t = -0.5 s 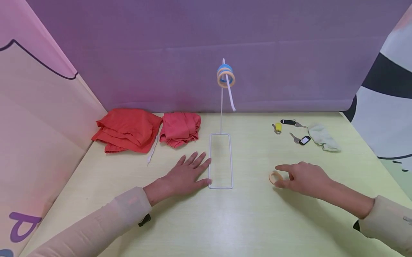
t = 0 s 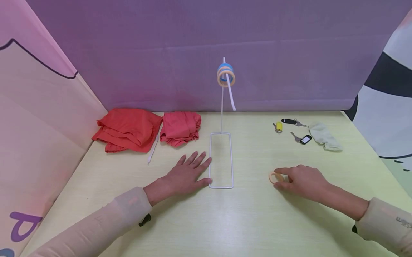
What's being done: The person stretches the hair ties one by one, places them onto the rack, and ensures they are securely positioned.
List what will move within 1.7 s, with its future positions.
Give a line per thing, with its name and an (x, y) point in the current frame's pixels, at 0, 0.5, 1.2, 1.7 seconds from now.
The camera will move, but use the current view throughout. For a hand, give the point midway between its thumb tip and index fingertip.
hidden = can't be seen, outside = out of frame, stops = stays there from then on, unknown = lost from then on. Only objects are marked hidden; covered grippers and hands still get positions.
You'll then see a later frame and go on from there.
orange hair tie: (276, 178) (274, 163) (236, 115) (231, 89)
right hand: (267, 178) (265, 163) (233, 115) (231, 90)

